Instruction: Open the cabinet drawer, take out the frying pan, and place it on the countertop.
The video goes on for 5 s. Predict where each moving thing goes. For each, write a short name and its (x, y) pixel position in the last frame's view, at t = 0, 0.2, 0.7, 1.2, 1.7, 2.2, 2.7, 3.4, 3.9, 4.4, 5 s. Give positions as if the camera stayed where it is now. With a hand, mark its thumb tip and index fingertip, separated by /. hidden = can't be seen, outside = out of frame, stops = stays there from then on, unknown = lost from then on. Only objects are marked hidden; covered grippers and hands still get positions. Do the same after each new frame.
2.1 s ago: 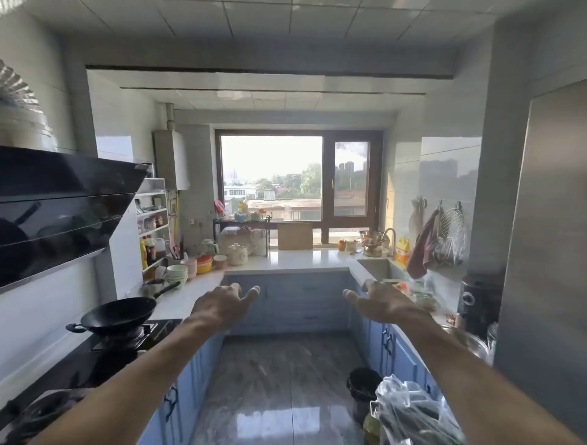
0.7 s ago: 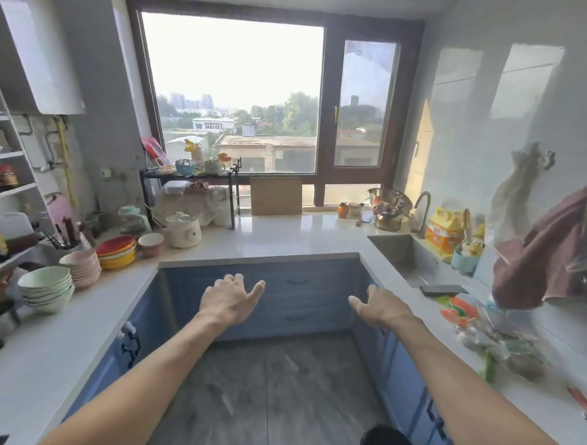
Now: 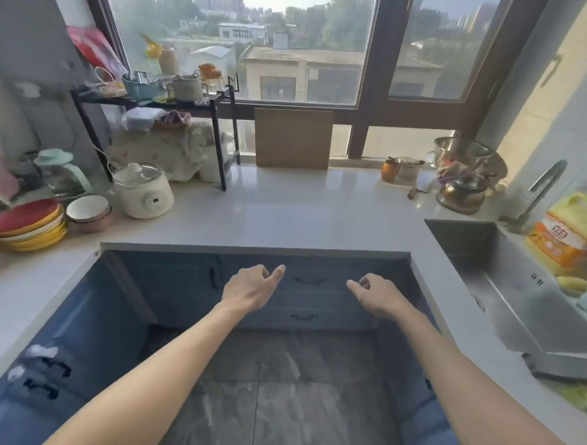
blue drawer with wire rack: (308, 280) (308, 280) (308, 280) (309, 283) (311, 310) (313, 342) (314, 357) (309, 348) stops
left hand: (283, 261)/(270, 283) (297, 261)/(290, 278) (305, 279)/(302, 287) (305, 284)/(304, 289) (306, 319)/(305, 326) (308, 353)/(305, 364) (308, 367)/(306, 376) (312, 351)/(304, 354) (290, 291)/(276, 278) (278, 313)/(273, 312) (275, 303)/(267, 293)
right hand: (347, 279)/(359, 286) (334, 278)/(338, 293) (314, 278)/(318, 289) (315, 281)/(317, 289) (317, 316)/(317, 327) (320, 347)/(319, 362) (319, 363)/(320, 376) (322, 351)/(332, 359) (321, 292)/(331, 292) (321, 313)/(329, 315) (325, 304)/(335, 308)

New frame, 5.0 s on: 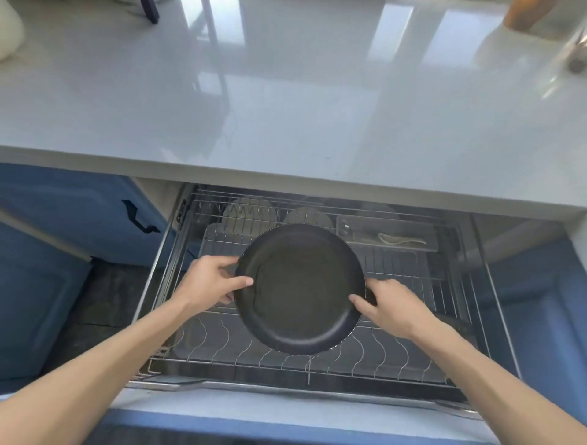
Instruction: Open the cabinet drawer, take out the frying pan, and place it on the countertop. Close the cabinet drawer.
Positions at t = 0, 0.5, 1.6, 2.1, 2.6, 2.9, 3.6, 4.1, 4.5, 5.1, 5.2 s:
blue drawer with wire rack: (298, 425) (298, 425) (298, 425) (298, 425) (298, 425) (298, 425) (316, 395) (317, 343) (322, 277) (324, 232) (323, 231)
black frying pan: (300, 289) (310, 280) (342, 129) (343, 124) stops
left hand: (250, 281)/(239, 256) (228, 256)/(218, 208) (285, 109)/(275, 95) (288, 81)/(240, 42) (230, 415)/(193, 214) outside (313, 413)/(302, 431) (311, 363)/(302, 364) (319, 289)/(311, 294) (322, 237)/(313, 245) (322, 234)/(313, 242)
right hand: (351, 294)/(371, 303) (396, 279)/(448, 295) (405, 133)/(431, 144) (473, 103)/(496, 74) outside outside (331, 416)/(336, 441) (330, 361)/(332, 378) (334, 286)/(332, 297) (335, 236)/(332, 248) (334, 234)/(332, 247)

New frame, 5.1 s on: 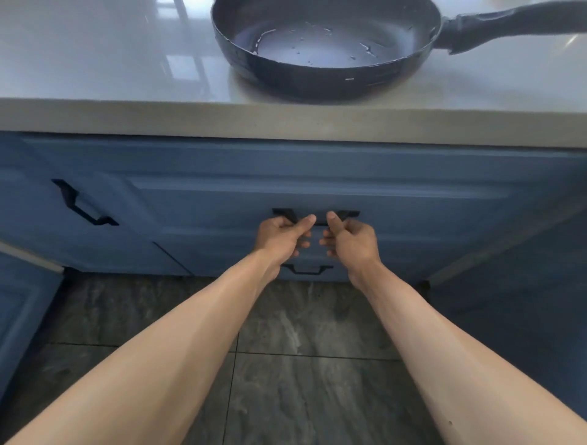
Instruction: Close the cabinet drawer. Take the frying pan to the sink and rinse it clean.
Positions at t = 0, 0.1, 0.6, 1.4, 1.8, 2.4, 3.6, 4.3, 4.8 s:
black frying pan: (326, 41) (326, 41) (326, 41) (326, 41) (323, 44) outside outside outside outside
left hand: (315, 215)/(304, 226) (314, 211)/(304, 222) (309, 219)/(295, 228) (231, 26)/(202, 3) (227, 45)/(242, 32) outside outside outside outside
right hand: (331, 212)/(329, 228) (330, 210)/(329, 226) (333, 212)/(347, 217) (427, 31)/(450, 47) (430, 40)/(453, 61) outside outside outside outside

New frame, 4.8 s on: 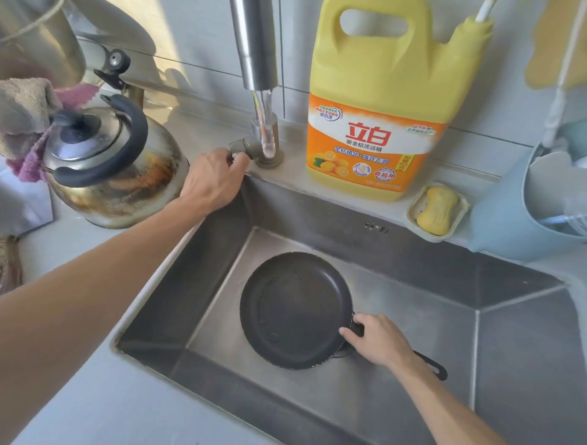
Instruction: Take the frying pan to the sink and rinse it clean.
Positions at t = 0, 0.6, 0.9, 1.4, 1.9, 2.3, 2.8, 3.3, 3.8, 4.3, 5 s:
black frying pan: (296, 310) (297, 310) (298, 310) (308, 294) (302, 313) (316, 306) (306, 307) (314, 309) (307, 298) (320, 289) (309, 306)
left hand: (240, 153)/(233, 178) (251, 287)/(240, 280) (241, 296)/(248, 298) (248, 285)/(253, 277) (245, 286)/(254, 267) (253, 299)/(260, 280) (250, 273)/(261, 255) (253, 306)/(264, 276) (245, 296)/(254, 272) (260, 258)/(271, 268) (250, 300)/(259, 266)
right hand: (343, 327)/(361, 337) (343, 327)/(357, 339) (346, 324)/(367, 338) (360, 318)/(384, 324) (356, 331)/(384, 346) (374, 320)/(400, 329) (358, 337)/(379, 355) (371, 326)/(394, 334) (371, 320)/(373, 321) (389, 327)/(384, 304) (377, 329)/(373, 288)

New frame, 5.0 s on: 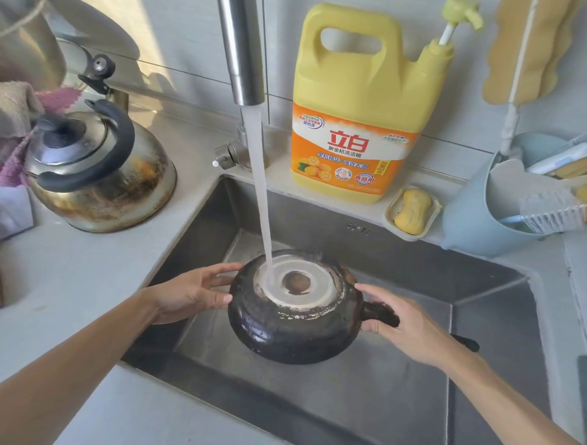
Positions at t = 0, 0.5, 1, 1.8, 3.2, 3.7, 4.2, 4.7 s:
black frying pan: (295, 305) (297, 306) (285, 303) (284, 308) (284, 304) (291, 308) (287, 319) (286, 322)
left hand: (237, 301)/(246, 267) (249, 309)/(253, 260) (237, 304)/(242, 253) (233, 319)/(238, 270) (236, 266)/(239, 278) (241, 272)/(243, 269) (238, 280)/(242, 271) (235, 281)/(242, 268)
right hand: (359, 323)/(355, 285) (361, 327)/(355, 285) (347, 333)/(348, 292) (349, 330)/(342, 289) (349, 330)/(340, 311) (358, 324)/(346, 345) (355, 337)/(351, 342) (351, 352)/(348, 302)

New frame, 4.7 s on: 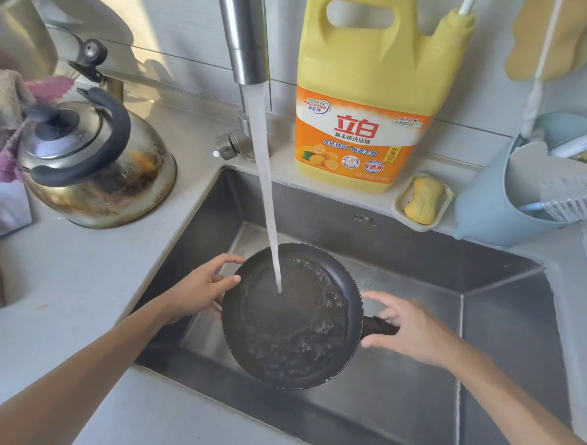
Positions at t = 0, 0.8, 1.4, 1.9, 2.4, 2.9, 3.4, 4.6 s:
black frying pan: (293, 316) (298, 309) (301, 318) (298, 324) (294, 324) (301, 321) (319, 269) (314, 263)
left hand: (240, 275)/(247, 262) (238, 278)/(255, 246) (224, 164)/(216, 157) (211, 152)/(213, 151) (238, 202)/(237, 187) (249, 306)/(257, 287) (252, 271)/(256, 245) (230, 250)/(240, 221)
right hand: (360, 345)/(356, 295) (356, 351)/(364, 295) (355, 358)/(359, 308) (351, 355)/(354, 306) (343, 359)/(345, 313) unknown

